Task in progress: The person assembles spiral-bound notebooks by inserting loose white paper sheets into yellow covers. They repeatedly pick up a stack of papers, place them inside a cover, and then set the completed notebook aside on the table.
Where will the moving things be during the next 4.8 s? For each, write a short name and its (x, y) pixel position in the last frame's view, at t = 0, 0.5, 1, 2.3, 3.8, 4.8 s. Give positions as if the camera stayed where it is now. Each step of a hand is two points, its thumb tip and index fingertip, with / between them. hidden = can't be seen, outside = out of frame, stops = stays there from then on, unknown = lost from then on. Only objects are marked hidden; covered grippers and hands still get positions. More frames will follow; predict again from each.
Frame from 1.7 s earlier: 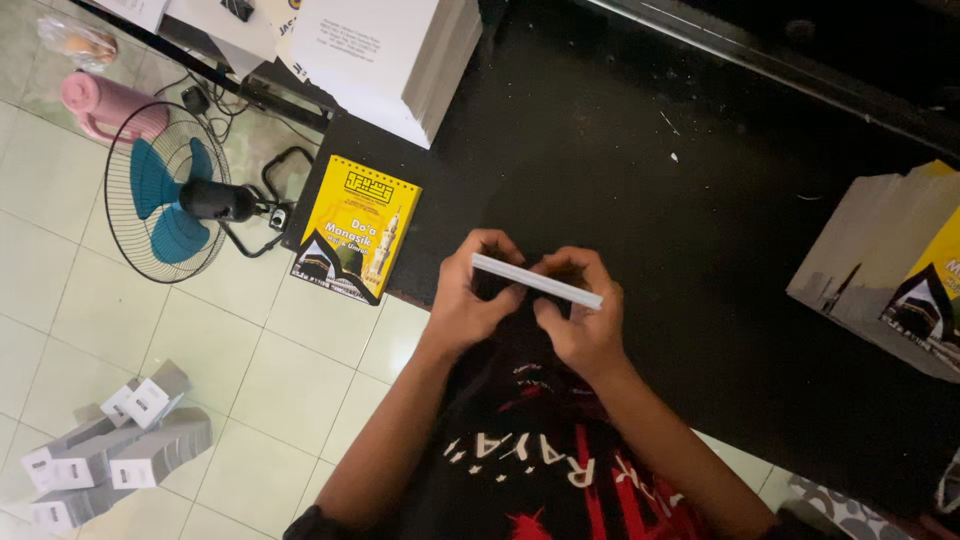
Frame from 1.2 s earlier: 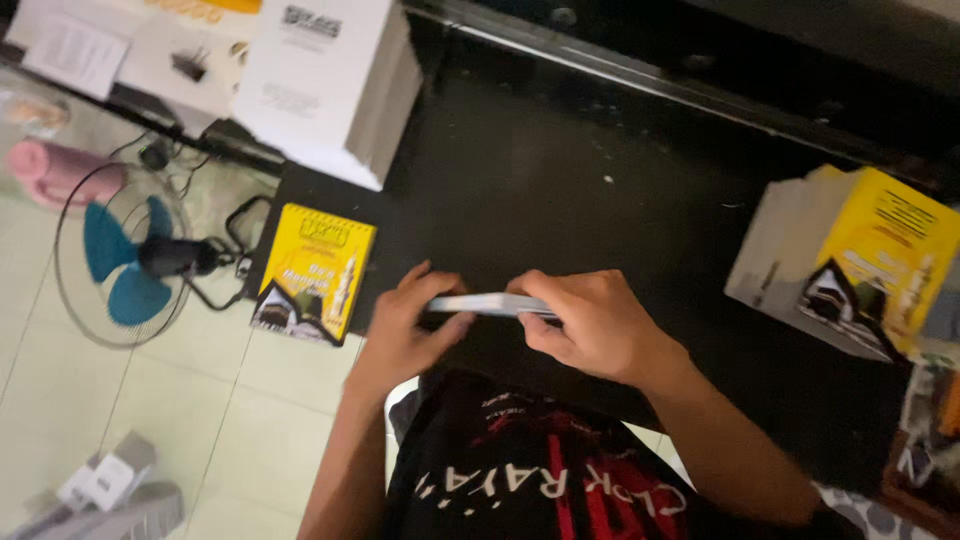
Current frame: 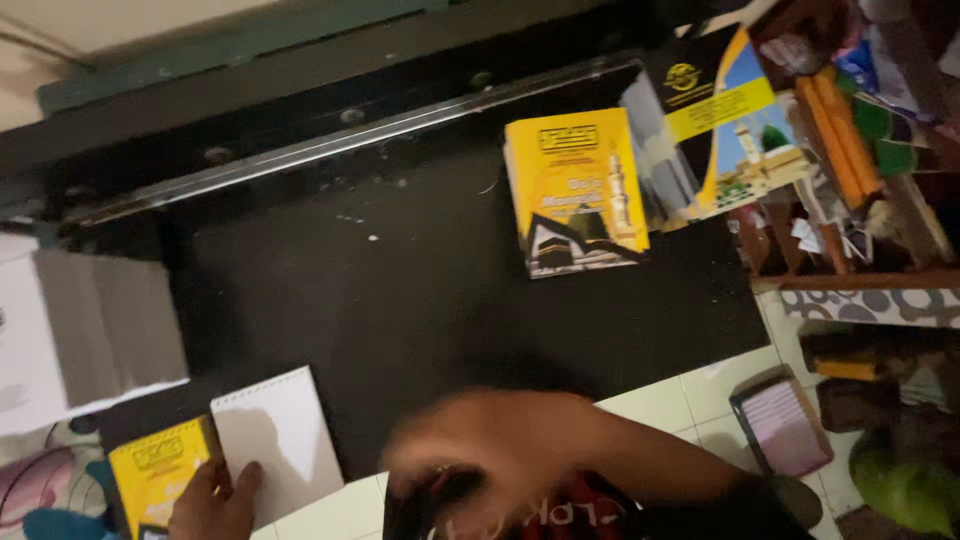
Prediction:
stack of black-and-blue covers with white backs: (720, 114) (720, 114) (724, 126) (477, 348) (279, 495) (272, 243)
left hand: (254, 469)/(239, 468) (535, 344)/(532, 278) (803, 126)/(715, 105) (465, 368)/(468, 350) outside/(243, 487) (245, 430)/(225, 402)
right hand: (446, 508)/(398, 467) (818, 161)/(837, 124) (817, 126)/(798, 120) (521, 356)/(512, 334) (364, 464)/(337, 412) (292, 280)/(301, 233)

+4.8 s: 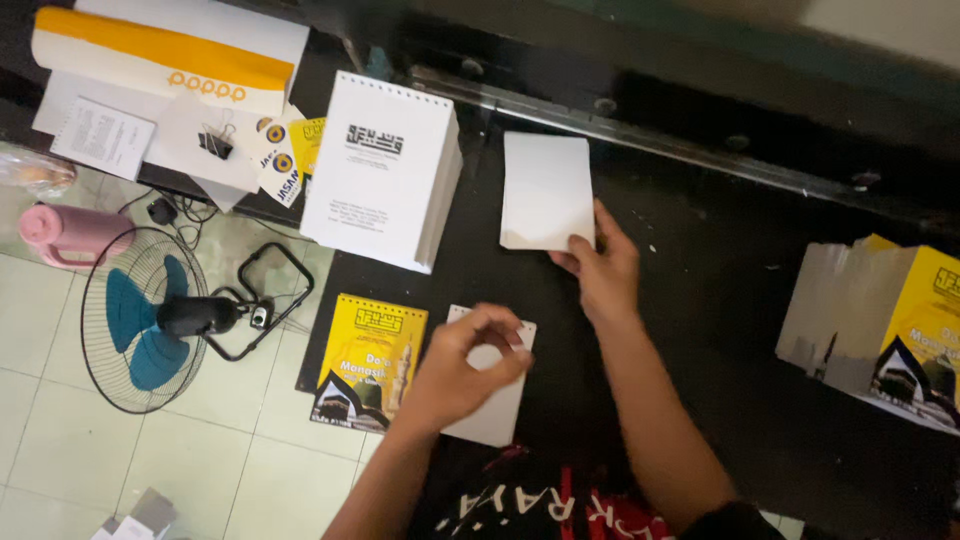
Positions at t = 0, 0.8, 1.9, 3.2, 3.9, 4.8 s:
stack of black-and-blue covers with white backs: (546, 191) (578, 246) (597, 254) (518, 161) (514, 148) (516, 156)
left hand: (530, 359)/(519, 323) (551, 243)/(554, 227) (581, 254)/(574, 238) (551, 343)/(523, 288) (553, 357)/(545, 305) (571, 383)/(566, 326)
right hand: (570, 239)/(594, 201) (599, 312)/(624, 270) (585, 258)/(595, 247) (526, 209)/(553, 186) (529, 194)/(547, 138) (528, 195)/(554, 141)

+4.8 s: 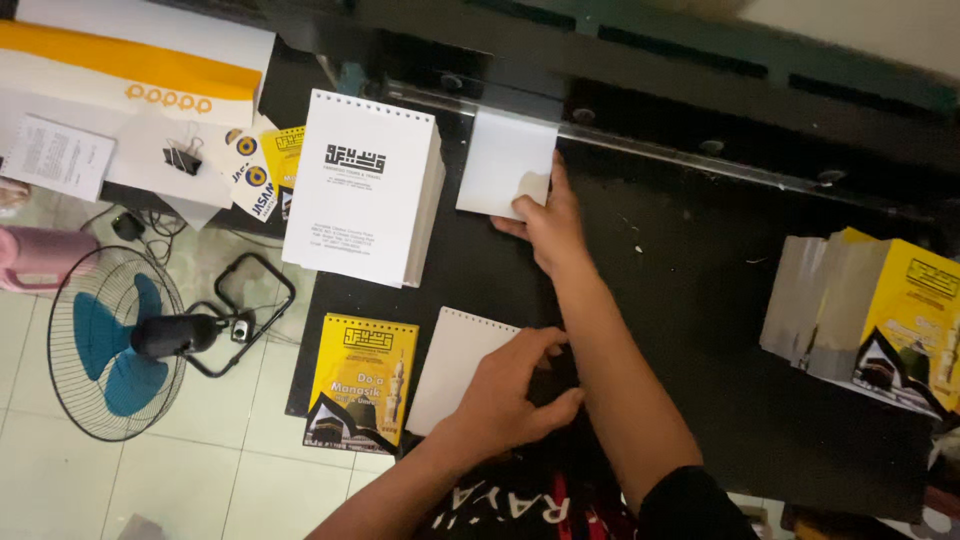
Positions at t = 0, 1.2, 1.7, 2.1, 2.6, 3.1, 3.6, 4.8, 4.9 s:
stack of black-and-blue covers with white backs: (507, 165) (565, 439) (535, 422) stops
thin stack of black-and-blue covers with white backs: hidden hidden hidden outside outside outside (900, 412) (648, 395) (648, 408)
left hand: (577, 394)/(568, 337) (548, 450)/(563, 378) (531, 425)/(474, 353) (813, 489)/(828, 445) (945, 486)/(959, 453) (919, 476)/(932, 434) outside/(917, 383) (646, 406)/(640, 396) (648, 409)/(641, 401)
right hand: (520, 203)/(543, 146) (592, 467)/(591, 404) outside/(646, 489) outside outside outside (854, 507)/(897, 519) (648, 394)/(656, 384) (650, 396)/(658, 386)

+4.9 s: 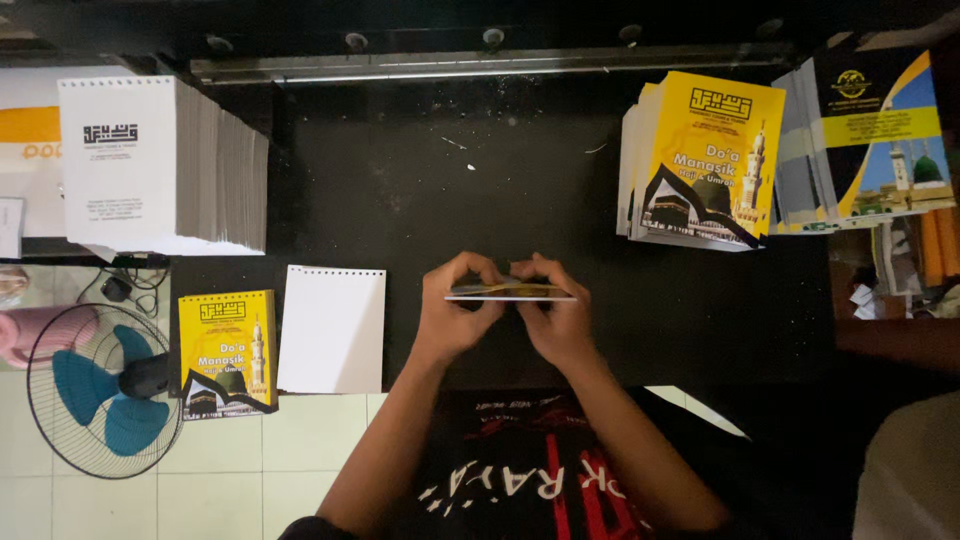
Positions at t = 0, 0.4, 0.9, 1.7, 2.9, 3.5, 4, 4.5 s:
thin stack of black-and-blue covers with white backs: (510, 293) (503, 291) (475, 257) (353, 171) (325, 120) (360, 181) (382, 316) (362, 367)
left hand: (505, 291)/(492, 284) (502, 291)/(488, 282) (482, 284)/(475, 269) (360, 328)/(342, 328) (370, 345)/(354, 335) (275, 286)/(272, 280) (283, 363)/(356, 279) (307, 356)/(302, 332)
right hand: (518, 284)/(520, 270) (516, 286)/(517, 275) (513, 294)/(536, 249) (375, 208)/(393, 162) (340, 157)/(364, 110) (382, 233)/(408, 172) (431, 355)/(436, 282) (493, 359)/(480, 335)

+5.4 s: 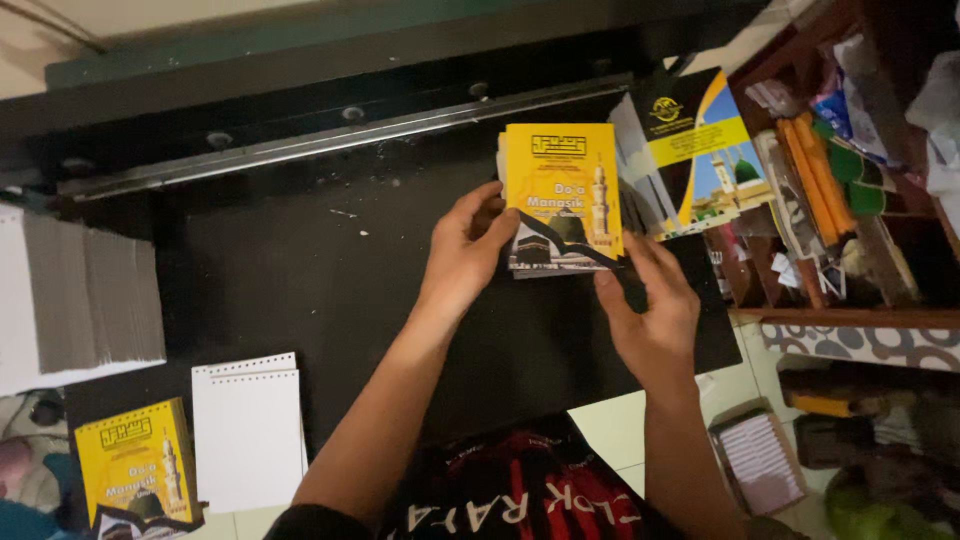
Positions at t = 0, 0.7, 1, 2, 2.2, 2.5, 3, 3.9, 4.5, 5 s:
stack of yellow covers: (562, 198) (504, 195) (504, 237) (461, 254) (398, 253) (391, 289) (399, 281) (363, 269) (205, 263) (222, 210)
yellow cover with mosque picture: hidden hidden hidden (574, 223) (577, 191) stops
left hand: (511, 211)/(497, 187) (466, 229)/(456, 194) (454, 260)/(451, 213) (443, 267)/(451, 233) (389, 279)/(388, 246) (378, 315)/(366, 292) (382, 291)/(369, 279) (363, 293)/(350, 281) (181, 323)/(150, 319) (179, 394)/(136, 369)
right hand: (603, 273)/(627, 234) (588, 274)/(619, 238) (543, 283)/(535, 244) (593, 262)/(603, 218) (608, 236)/(652, 182) (413, 325)/(451, 239) (408, 288)/(407, 265) (388, 304)/(402, 256) (256, 287)/(279, 241) (244, 235)/(260, 200)

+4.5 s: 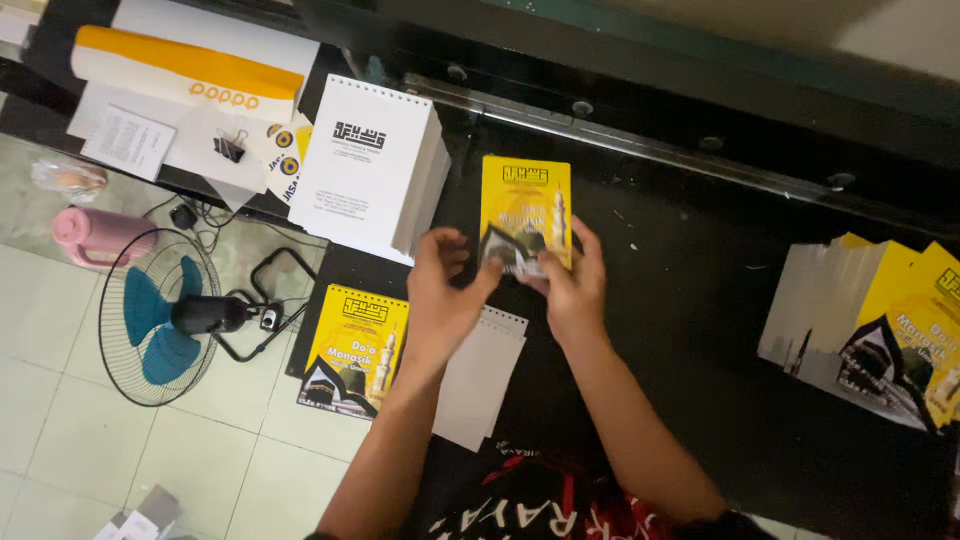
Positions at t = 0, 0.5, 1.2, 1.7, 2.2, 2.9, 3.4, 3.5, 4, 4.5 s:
stack of yellow covers: (525, 216) (508, 159) (505, 155) (505, 159) (519, 218) (413, 377) (362, 348) (376, 334) (348, 341) (472, 355)
left hand: (504, 265)/(466, 243) (496, 333)/(473, 292) (517, 364)/(511, 335) (515, 377)/(506, 350) (472, 348)/(457, 329) (410, 389)/(405, 359) (362, 366)/(297, 323) (389, 360)/(324, 309) (386, 382)/(336, 345) (849, 295)/(810, 258)
right hand: (542, 255)/(571, 222) (523, 194)/(549, 170) (520, 193)/(554, 161) (520, 192)/(553, 163) (536, 265)/(578, 222) (504, 406)/(511, 334) (594, 366)/(587, 337) (629, 376)/(622, 347) outside/(777, 498) (959, 402)/outside

